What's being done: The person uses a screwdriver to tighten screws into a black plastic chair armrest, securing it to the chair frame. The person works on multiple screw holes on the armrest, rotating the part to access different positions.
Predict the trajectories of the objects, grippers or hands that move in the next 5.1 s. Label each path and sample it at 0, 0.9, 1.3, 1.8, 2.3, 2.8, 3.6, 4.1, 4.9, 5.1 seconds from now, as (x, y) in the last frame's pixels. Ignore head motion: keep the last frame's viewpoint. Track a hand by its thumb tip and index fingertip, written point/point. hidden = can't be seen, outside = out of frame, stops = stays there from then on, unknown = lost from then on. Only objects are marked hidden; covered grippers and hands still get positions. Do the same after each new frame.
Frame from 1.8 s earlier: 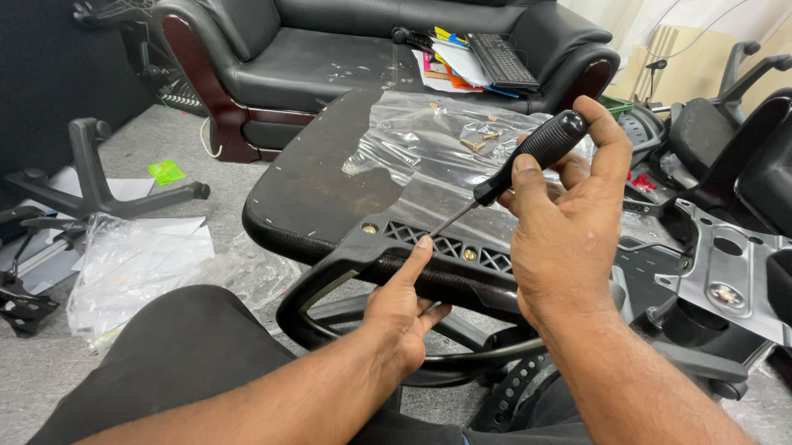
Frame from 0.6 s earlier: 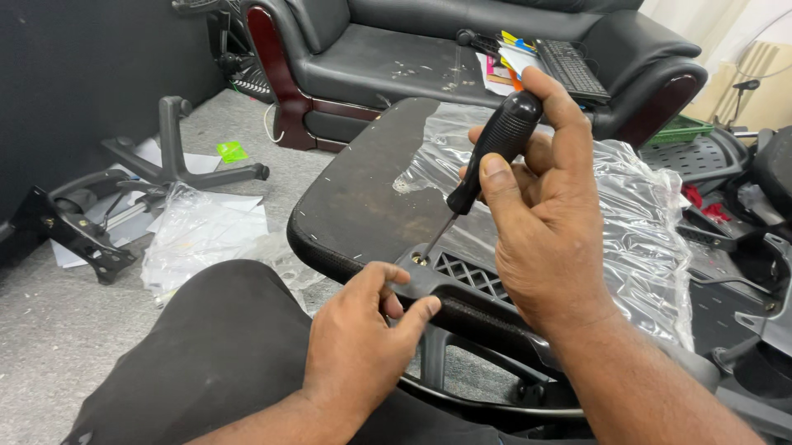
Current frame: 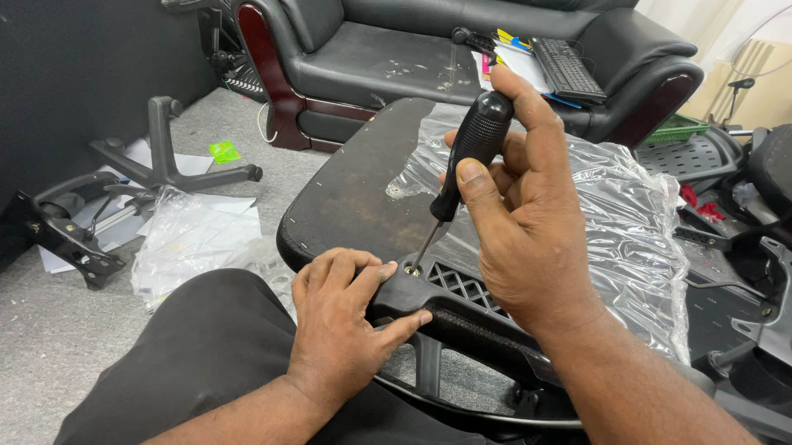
black-handled screwdriver: (463, 171) (467, 172) (464, 170) (462, 166) (452, 166) (452, 168) (430, 168) (443, 173) (428, 168) (434, 168)
brass screw: (412, 269) (405, 264) (400, 265) (400, 265) (397, 266) (399, 267) (392, 264) (393, 261) (394, 256) (392, 254)
left hand: (424, 322)/(391, 271) (379, 320)/(398, 254) stops
right hand: (464, 168)/(501, 77) (476, 167)/(515, 86) (449, 164)/(504, 78) (450, 151)/(491, 72) (441, 156)/(485, 70) (442, 162)/(483, 76) (434, 90)/(425, 92) (465, 64)/(447, 108) (461, 76)/(432, 98) (506, 59)/(430, 73)

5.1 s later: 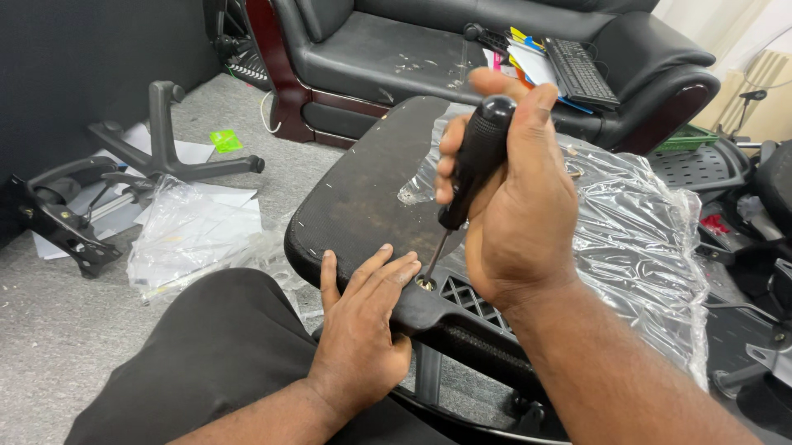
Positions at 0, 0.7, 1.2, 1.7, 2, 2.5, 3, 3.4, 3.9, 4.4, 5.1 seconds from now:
black-handled screwdriver: (467, 183) (459, 181) (464, 179) (477, 185) (465, 186) (447, 194) (473, 183) (459, 183) (450, 180) (463, 178) (459, 193)
right hand: (561, 68)/(469, 79) (520, 100)/(447, 115) (521, 104)/(455, 114) (561, 77)/(480, 137) (520, 99)/(472, 136) (484, 93)/(446, 134) (542, 75)/(477, 123) (516, 63)/(470, 111) (524, 68)/(449, 118) (560, 78)/(459, 112) (520, 101)/(478, 120)

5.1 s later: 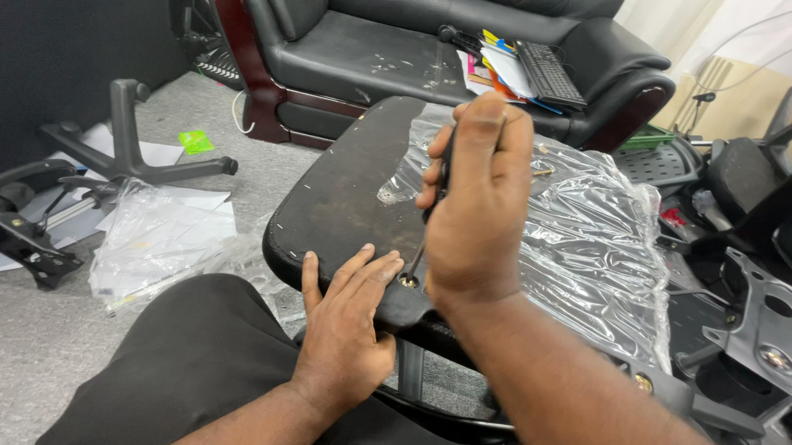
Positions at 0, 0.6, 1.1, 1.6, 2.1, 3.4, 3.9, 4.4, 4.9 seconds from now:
black-handled screwdriver: (438, 192) (446, 188) (432, 190) (442, 194) (440, 188) (451, 175) (454, 186) (464, 183) (445, 179)
right hand: (495, 101)/(455, 120) (504, 74)/(454, 129) (461, 97)/(425, 120) (482, 88)/(431, 146) (511, 85)/(443, 118) (536, 94)/(452, 119) (516, 114)/(455, 135) (563, 82)/(466, 132) (518, 86)/(451, 116)

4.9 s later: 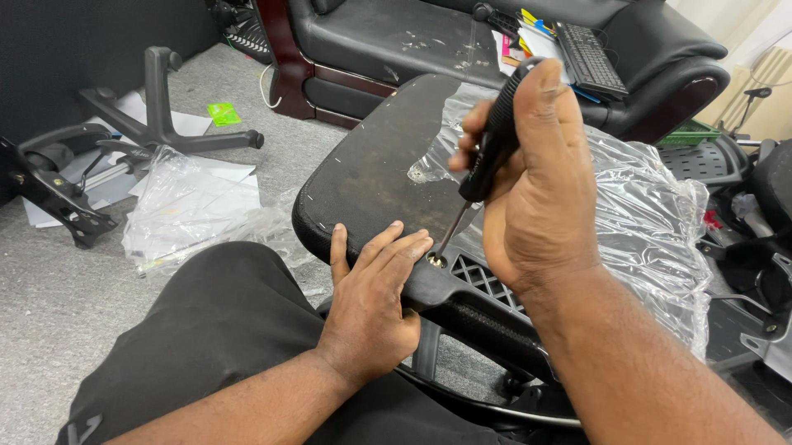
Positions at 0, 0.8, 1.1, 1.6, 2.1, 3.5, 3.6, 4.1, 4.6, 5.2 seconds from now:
black-handled screwdriver: (488, 158) (484, 161) (470, 155) (504, 164) (490, 162) (505, 173) (494, 158) (490, 159) (498, 161) (541, 162)
brass screw: (437, 261) (436, 269) (442, 272) (441, 273) (443, 276) (443, 276) (443, 276) (445, 277) (443, 274) (437, 267)
left hand: (397, 307)/(425, 242) (444, 244)/(457, 234) (449, 249)/(452, 239) (448, 251)/(456, 243) (455, 251)/(462, 238) (452, 252)/(462, 245) (455, 254)/(460, 240) (454, 254)/(458, 240) (451, 249)/(457, 235) (438, 278)/(441, 258)
right hand: (581, 57)/(497, 92) (537, 118)/(480, 129) (466, 181)/(476, 161) (460, 198)/(462, 173) (467, 194)/(468, 184) (455, 196)/(469, 171) (462, 194)/(471, 167) (471, 188)/(471, 159) (463, 190)/(468, 165) (519, 176)/(526, 144)

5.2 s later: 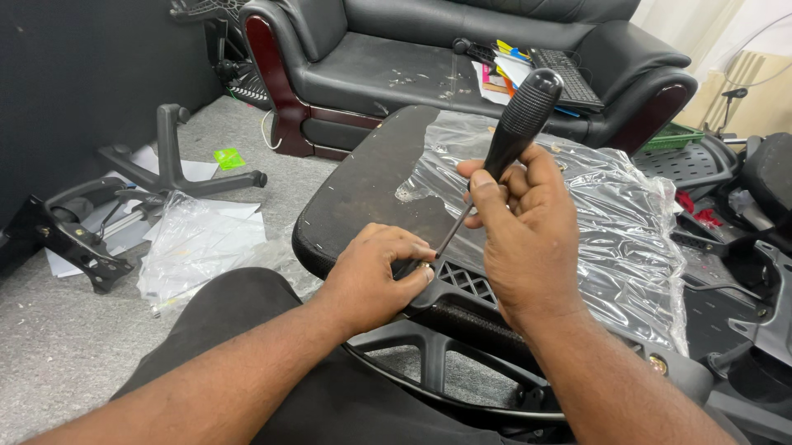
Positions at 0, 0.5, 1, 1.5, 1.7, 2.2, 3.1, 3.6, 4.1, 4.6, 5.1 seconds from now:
black-handled screwdriver: (497, 163) (494, 165) (482, 167) (461, 169) (458, 168) (456, 165) (455, 153) (455, 159) (457, 164) (505, 156) (529, 157)
brass screw: (426, 266) (425, 264) (422, 259) hidden hidden hidden (420, 263) (420, 264) (419, 267) (420, 249) (421, 234)
left hand: (427, 275)/(430, 258) (433, 277)/(423, 255) (427, 267)/(423, 259) (427, 267)/(421, 261) (428, 267)/(422, 261) (426, 254)/(427, 246) (437, 239)/(440, 231) (437, 241)/(442, 230) (437, 241)/(437, 228) (431, 265)/(427, 257) (430, 240)/(428, 228)
right hand: (479, 176)/(485, 149) (476, 178)/(486, 148) (461, 185)/(473, 153) (446, 192)/(443, 152) (441, 193)/(441, 152) (437, 195)/(440, 175) (438, 187)/(442, 167) (438, 194)/(436, 172) (437, 195)/(436, 171) (489, 176)/(487, 154) (509, 173)/(510, 158)

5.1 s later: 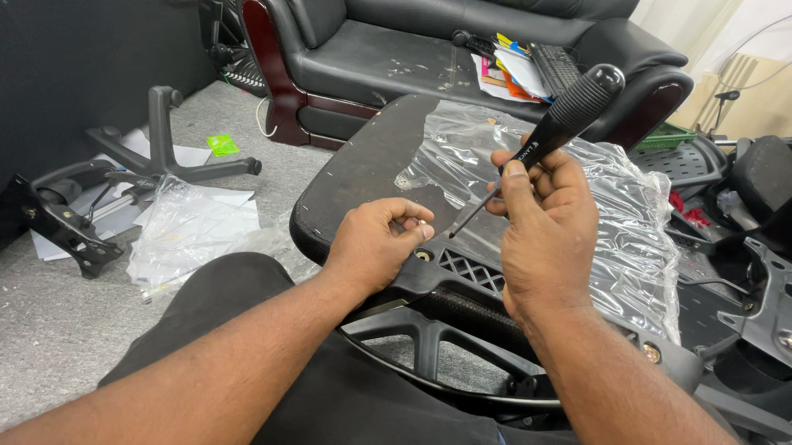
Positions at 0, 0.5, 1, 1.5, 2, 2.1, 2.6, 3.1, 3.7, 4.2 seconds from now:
black-handled screwdriver: (535, 148) (573, 161) (596, 198) (598, 203) (603, 203) (599, 203) (598, 202) (603, 203) (595, 204) (580, 207)
brass screw: (422, 226) (442, 213) (434, 217) stops
left hand: (430, 232)/(429, 220) (435, 228)/(435, 213) (517, 326)/(510, 275) (519, 319)/(510, 275) (520, 321)/(510, 275) (520, 320)/(510, 274) (522, 320)/(510, 273) (522, 320)/(510, 275) (523, 320)/(515, 282) (521, 327)/(513, 273)
right hand: (514, 164)/(514, 149) (568, 153)/(561, 148) (667, 146)/(620, 141) (694, 146)/(618, 144) (707, 146)/(621, 141) (702, 147)/(620, 142) (698, 149)/(617, 140) (705, 152)/(625, 143) (676, 148)/(615, 146) (686, 124)/(579, 151)

